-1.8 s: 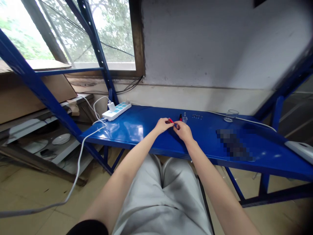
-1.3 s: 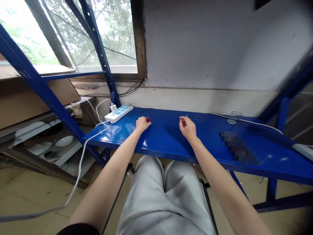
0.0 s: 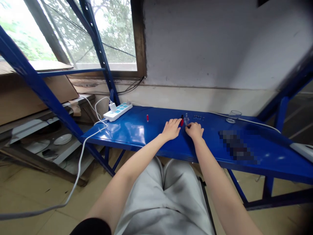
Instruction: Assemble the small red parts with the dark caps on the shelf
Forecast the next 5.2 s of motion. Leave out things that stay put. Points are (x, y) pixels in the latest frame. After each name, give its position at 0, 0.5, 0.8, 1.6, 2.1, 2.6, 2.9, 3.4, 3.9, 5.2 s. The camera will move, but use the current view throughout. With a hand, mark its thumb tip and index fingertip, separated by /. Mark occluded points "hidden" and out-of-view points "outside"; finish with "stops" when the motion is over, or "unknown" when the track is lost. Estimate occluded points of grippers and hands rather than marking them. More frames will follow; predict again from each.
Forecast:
red pen grip section: (181, 122) (181, 122) (179, 123) (178, 122) (177, 121) (178, 122) (178, 124) (169, 114) (151, 118) (151, 118)
left hand: (180, 128)/(182, 120) (180, 125)/(183, 124) (179, 125)/(179, 124) (176, 123)/(176, 122) (175, 122)/(175, 120) (178, 124)/(180, 120) (177, 125)/(178, 124) (168, 112)/(168, 112) (151, 116)/(151, 116) (150, 116)/(150, 115)
right hand: (187, 127)/(187, 126) (187, 127)/(188, 126) (187, 127)/(187, 126) (187, 126)/(187, 127) (184, 127)/(184, 127) (182, 125)/(183, 126) (182, 126)/(181, 126) (178, 125)/(178, 124) (177, 125)/(178, 127) (178, 124)/(178, 128)

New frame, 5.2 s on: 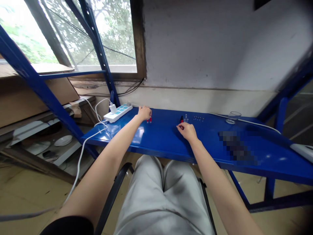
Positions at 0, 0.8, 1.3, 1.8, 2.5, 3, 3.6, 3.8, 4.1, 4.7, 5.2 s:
red pen grip section: (182, 121) (182, 121) (181, 122) (178, 124) (175, 123) (177, 123) (177, 123) (177, 123) (179, 121) (178, 124) (180, 124)
left hand: (150, 117)/(150, 116) (169, 118)/(172, 113) (180, 124)/(182, 120) (175, 124)/(176, 125) (172, 124)/(172, 124) (173, 125)/(173, 124) (173, 124)/(174, 124) (173, 123)/(174, 122) (176, 126)/(179, 118) (176, 126)/(177, 125) (177, 124)/(177, 124)
right hand: (178, 125)/(178, 129) (187, 126)/(187, 129) (186, 127)/(188, 126) (185, 126)/(187, 125) (186, 126)/(186, 126) (184, 127)/(184, 127) (184, 127)/(184, 127) (183, 126)/(183, 127) (183, 126)/(183, 127) (182, 126)/(181, 125) (181, 126)/(180, 126)

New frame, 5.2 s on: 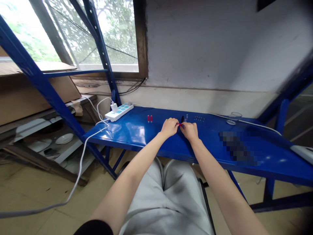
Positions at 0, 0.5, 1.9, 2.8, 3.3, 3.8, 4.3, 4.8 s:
red pen grip section: (180, 124) (158, 118) (154, 119) stops
black pen grip section: (182, 119) (182, 119) (182, 119) (182, 119) (182, 120) (181, 120) (172, 122) (169, 122)
left hand: (178, 124)/(178, 124) (157, 114)/(159, 115) (154, 116)/(155, 116) (177, 124)/(181, 116) (181, 123)/(183, 119) (180, 121)/(181, 121) (171, 122)/(171, 120) (170, 123)/(170, 121)

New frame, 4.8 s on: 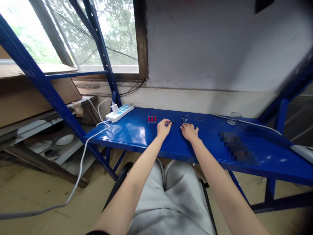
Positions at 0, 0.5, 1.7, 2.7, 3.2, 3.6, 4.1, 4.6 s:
black pen grip section: (170, 123) (171, 123) (172, 123) (177, 124) (177, 125) (178, 125) (164, 116) (159, 119)
clear pen barrel: (185, 121) (178, 123) (179, 122) (181, 124) (181, 124) (180, 125) hidden hidden
left hand: (170, 123)/(171, 122) (169, 122)/(169, 122) (169, 124)/(169, 123) (175, 124)/(174, 125) (177, 125)/(175, 125) (177, 125)/(176, 124) (163, 115)/(166, 114) (157, 118)/(159, 118)

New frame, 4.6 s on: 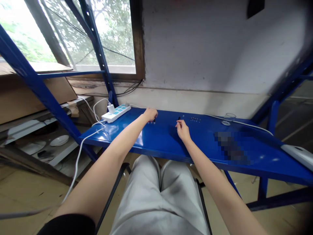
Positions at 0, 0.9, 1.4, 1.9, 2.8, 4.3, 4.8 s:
black pen grip section: (179, 118) (179, 118) (179, 118) (179, 118) (170, 123) stops
left hand: (153, 118)/(156, 118) (155, 121)/(158, 117) (165, 123)/(168, 121) (158, 120)/(160, 118) (167, 125)/(171, 122) (164, 124)/(165, 122) (165, 125)/(166, 123)
right hand: (178, 123)/(176, 122) (179, 123)/(176, 122) (182, 124)/(181, 123) (180, 122)/(185, 119) (172, 125)/(171, 125) (174, 125)/(172, 125) (174, 125)/(173, 123)

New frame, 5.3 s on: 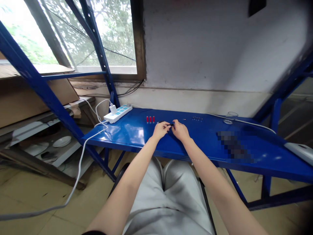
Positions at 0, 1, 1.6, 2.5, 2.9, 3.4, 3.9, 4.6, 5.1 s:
black pen grip section: (171, 124) (166, 121) (166, 120) (166, 120) (166, 120) (166, 120) hidden hidden hidden
left hand: (170, 127)/(170, 125) (158, 120)/(159, 120) (162, 120)/(163, 123) (166, 122)/(165, 128) (166, 121)/(165, 128) (162, 120)/(163, 121) (167, 125)/(173, 118) (166, 125)/(168, 119) (166, 121)/(166, 120)
right hand: (174, 127)/(173, 122) (165, 125)/(166, 124) (175, 125)/(175, 122) (173, 128)/(177, 134) (173, 128)/(177, 134) (174, 126)/(178, 133) (174, 127)/(177, 133) (176, 128)/(176, 122) (177, 128)/(175, 123)

